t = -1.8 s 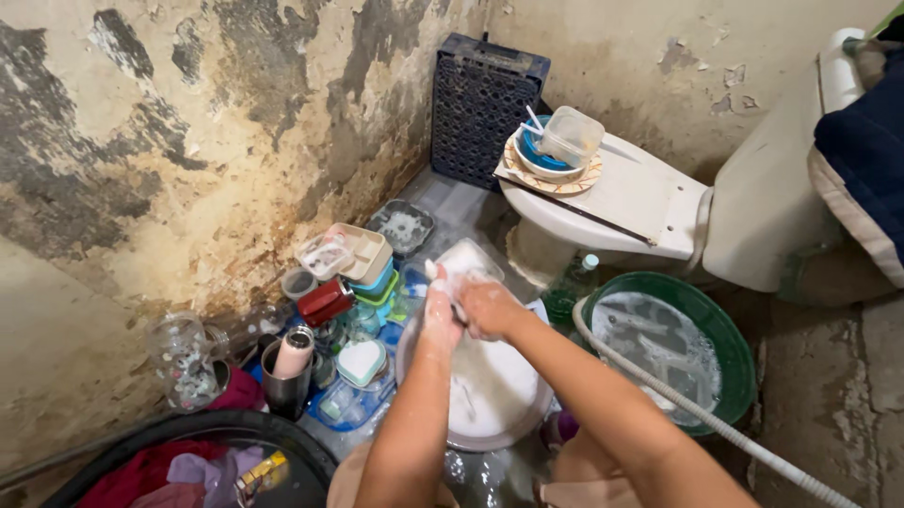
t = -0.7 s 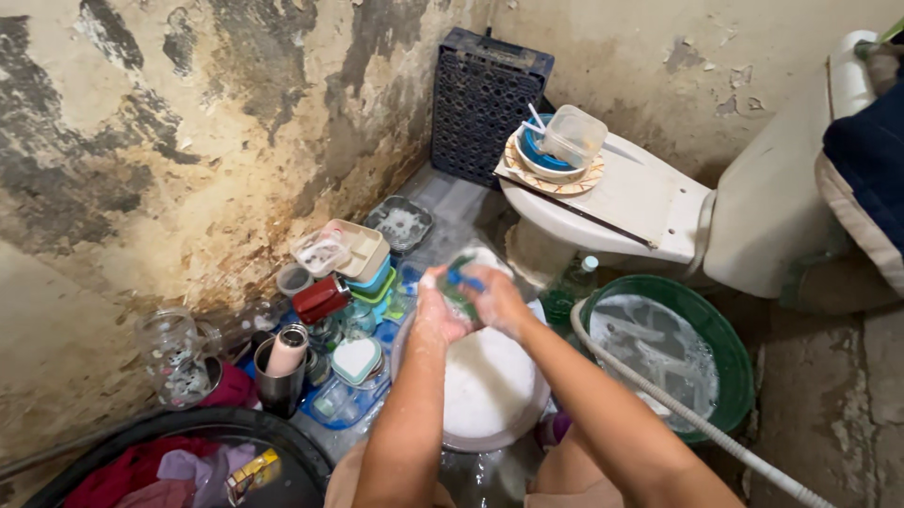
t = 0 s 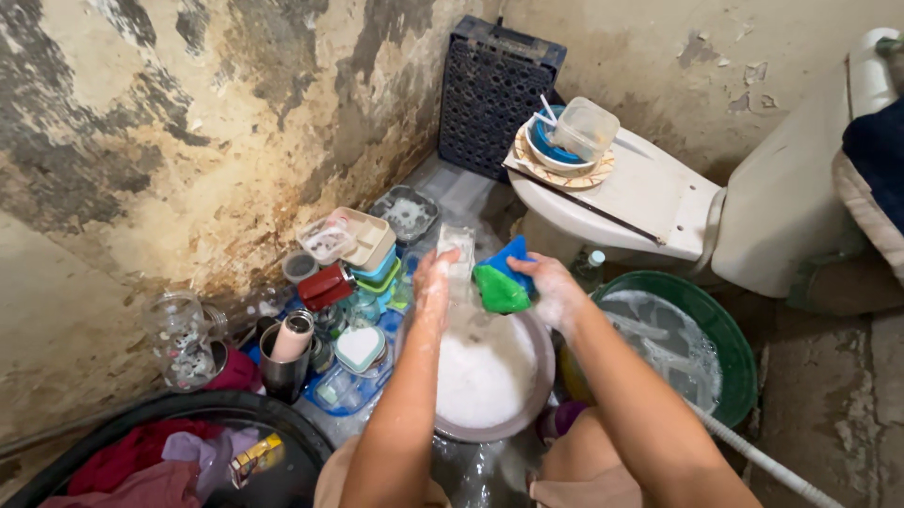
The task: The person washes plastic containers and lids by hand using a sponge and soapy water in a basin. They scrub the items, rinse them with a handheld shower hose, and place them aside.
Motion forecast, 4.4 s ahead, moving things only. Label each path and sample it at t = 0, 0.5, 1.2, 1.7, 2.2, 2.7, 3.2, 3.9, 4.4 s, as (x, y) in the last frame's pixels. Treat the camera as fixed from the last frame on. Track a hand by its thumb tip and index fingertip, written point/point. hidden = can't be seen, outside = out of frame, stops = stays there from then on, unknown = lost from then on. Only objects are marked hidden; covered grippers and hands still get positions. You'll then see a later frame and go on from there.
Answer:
clear plastic container: (456, 261) (456, 267) (453, 255) (453, 252) (450, 251) (451, 255) (447, 254) (443, 248) (458, 282)
blue and green sponge: (504, 277) (514, 276) (521, 264) (511, 273) (509, 271) (524, 247) (506, 269) (480, 285) (470, 279)
left hand: (455, 255)/(444, 252) (445, 248)/(454, 253) (426, 255)/(457, 243) (425, 253)/(455, 245) (421, 252)/(452, 245) (420, 258)/(453, 259) (411, 254)/(440, 244) (440, 251)/(431, 246) (490, 296)/(432, 273)
right hand: (508, 258)/(504, 256) (529, 253)/(520, 252) (541, 246)/(530, 237) (534, 250)/(522, 248) (534, 249)/(520, 249) (543, 237)/(539, 218) (529, 259)/(525, 248) (484, 283)/(477, 279) (478, 285)/(471, 279)

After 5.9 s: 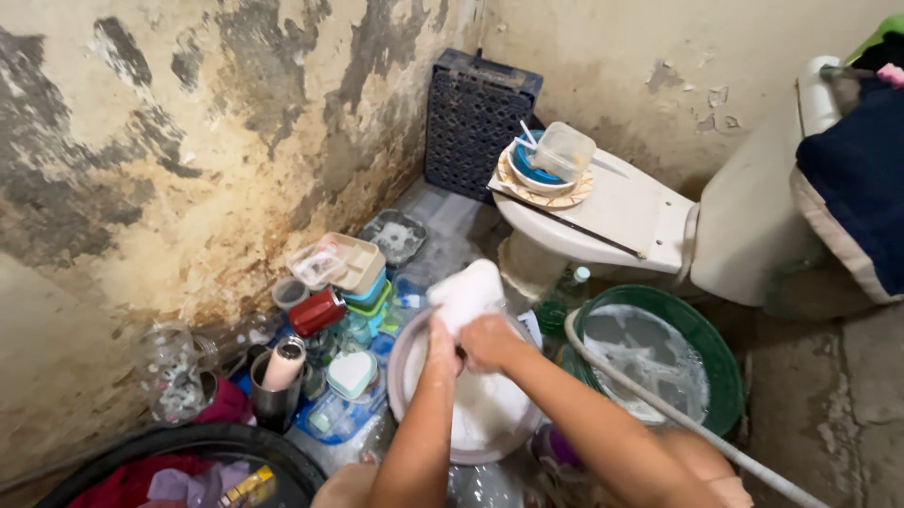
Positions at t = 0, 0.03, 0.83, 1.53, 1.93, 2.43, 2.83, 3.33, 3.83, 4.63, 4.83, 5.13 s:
clear plastic container: (469, 294) (466, 297) (471, 282) (459, 285) (460, 300) (442, 303) (442, 302) (449, 303) (448, 290) (450, 310) stops
blue and green sponge: hidden hidden hidden (471, 296) (470, 290) (462, 305) (460, 314) (468, 312) (460, 299) (462, 324) (461, 305) (456, 306)
left hand: (448, 300)/(469, 300) (447, 299)/(468, 298) (443, 282)/(466, 279) (452, 281)/(471, 283) (461, 289)/(472, 285) (455, 294)/(433, 273) (453, 294)/(436, 273) (457, 293)/(443, 272) (428, 268)/(454, 268) (437, 279)/(458, 284) (428, 282)/(459, 290) (427, 278)/(457, 290)
right hand: (481, 355)/(481, 347) (482, 354)/(482, 346) (486, 332)/(489, 322) (465, 323)/(448, 294) (464, 299)/(459, 297) (452, 328)/(442, 308) (461, 299)/(449, 299) (463, 330)/(451, 317) (470, 325)/(457, 306) (449, 341)/(450, 325) (451, 314)/(446, 307) (443, 320)/(446, 306)

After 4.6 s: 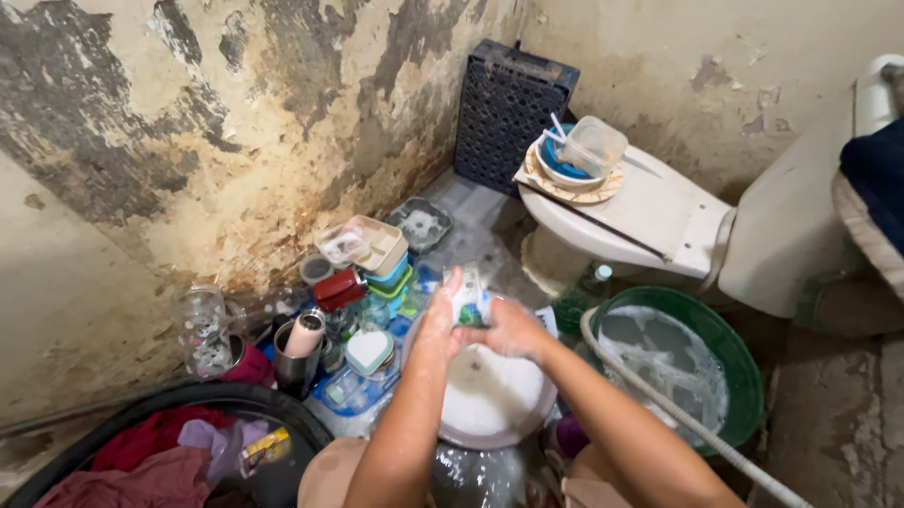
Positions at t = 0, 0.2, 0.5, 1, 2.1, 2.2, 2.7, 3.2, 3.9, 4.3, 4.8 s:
clear plastic container: (463, 294) (460, 290) (462, 287) (467, 276) (456, 288) (465, 295) (474, 282) (474, 285) (462, 279) (486, 284) (464, 279)
blue and green sponge: (475, 308) (475, 288) (469, 289) (485, 287) (473, 297) (476, 295) (485, 294) (494, 303) (482, 287) (499, 288) (480, 280)
left hand: (453, 262)/(473, 270) (445, 265)/(475, 276) (444, 261)/(472, 274) (477, 264)/(467, 249) (457, 261)/(474, 273) (463, 262)/(480, 274) (457, 253)/(480, 265) (482, 272)/(477, 276) (465, 258)/(475, 256) (483, 266)/(473, 252) (455, 254)/(486, 264)
right hand: (460, 322)/(462, 307) (464, 296)/(460, 290) (456, 302)/(460, 288) (501, 258)/(484, 266) (476, 281)/(464, 286) (471, 282)/(463, 287) (493, 279)/(482, 286) (499, 251)/(494, 275) (479, 276)/(469, 283) (509, 247)/(485, 265) (467, 285)/(473, 290)

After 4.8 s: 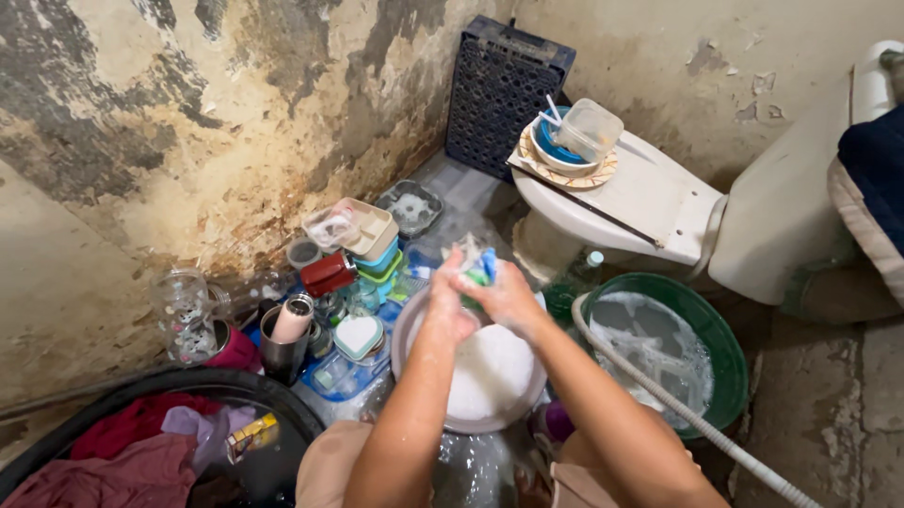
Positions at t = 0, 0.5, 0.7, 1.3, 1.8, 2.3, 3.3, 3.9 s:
clear plastic container: (465, 268) (490, 274) (470, 274) (471, 272) (481, 284) (475, 278) (473, 271) (480, 251)
blue and green sponge: (482, 270) (495, 253) (483, 266) (474, 283) (507, 270) (484, 275) (486, 263) (477, 272)
left hand: (456, 243)/(488, 253) (488, 261)/(495, 260) (478, 258)/(487, 252) (457, 242)/(489, 254) (464, 248)/(494, 260) (467, 247)/(485, 255) (462, 248)/(490, 257) (447, 239)/(486, 244)
right hand: (468, 274)/(474, 280) (520, 233)/(487, 248) (478, 252)/(470, 266) (491, 258)/(476, 272) (504, 239)/(491, 249) (472, 265)/(476, 273) (467, 266)/(474, 269) (461, 309)/(471, 261)

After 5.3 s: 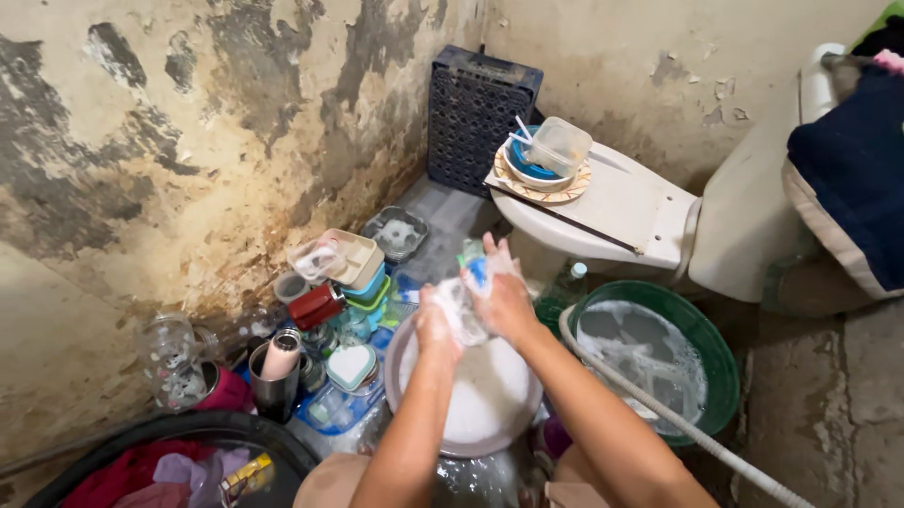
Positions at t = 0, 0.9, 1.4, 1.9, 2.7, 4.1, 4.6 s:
clear plastic container: (465, 302) (450, 291) (465, 293) (477, 279) (468, 291) (454, 282) (446, 274)
blue and green sponge: (476, 267) (457, 291) (503, 259) (507, 253) (481, 269) (476, 273) (451, 278)
left hand: (422, 282)/(448, 277) (434, 267)/(439, 291) (410, 265)/(435, 283) (436, 260)/(447, 293) (421, 262)/(440, 296) (419, 269)/(455, 257) (425, 263)/(458, 250)
right hand: (452, 302)/(451, 266) (459, 290)/(462, 256) (482, 259)/(485, 263) (492, 255)/(500, 247) (461, 290)/(470, 252) (447, 309)/(448, 263) (436, 308)/(432, 282)

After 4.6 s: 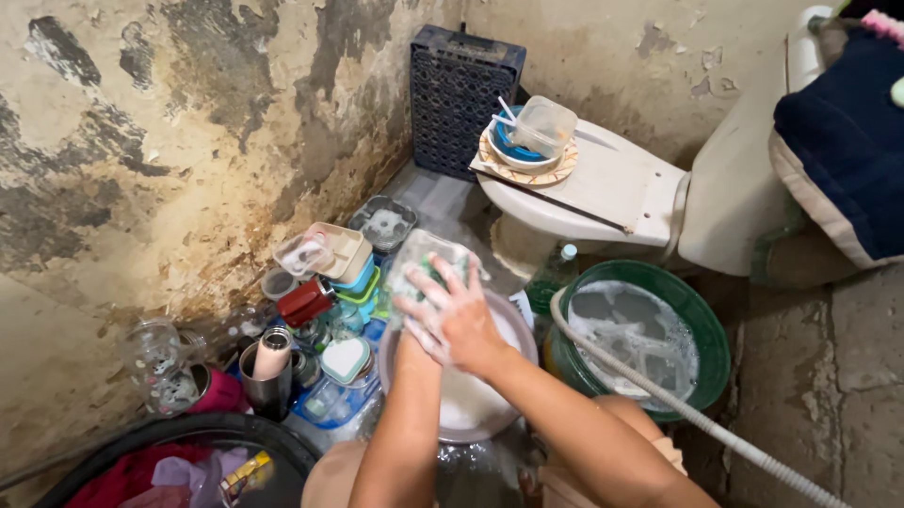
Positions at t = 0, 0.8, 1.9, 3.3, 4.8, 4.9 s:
clear plastic container: (431, 274) (451, 278) (428, 268) (429, 275) (441, 261) (434, 262)
blue and green sponge: (434, 278) (479, 257) (418, 279) (438, 298) stops
left hand: (408, 264)/(442, 249) (427, 265)/(465, 255) (412, 270)/(427, 255) (426, 277)/(418, 239) (438, 280)/(425, 235) (428, 281)/(422, 235)
right hand: (420, 309)/(414, 283) (472, 253)/(478, 258) (428, 309)/(436, 284) (459, 312)/(436, 292) (437, 306)/(437, 283) (446, 321)/(434, 292)

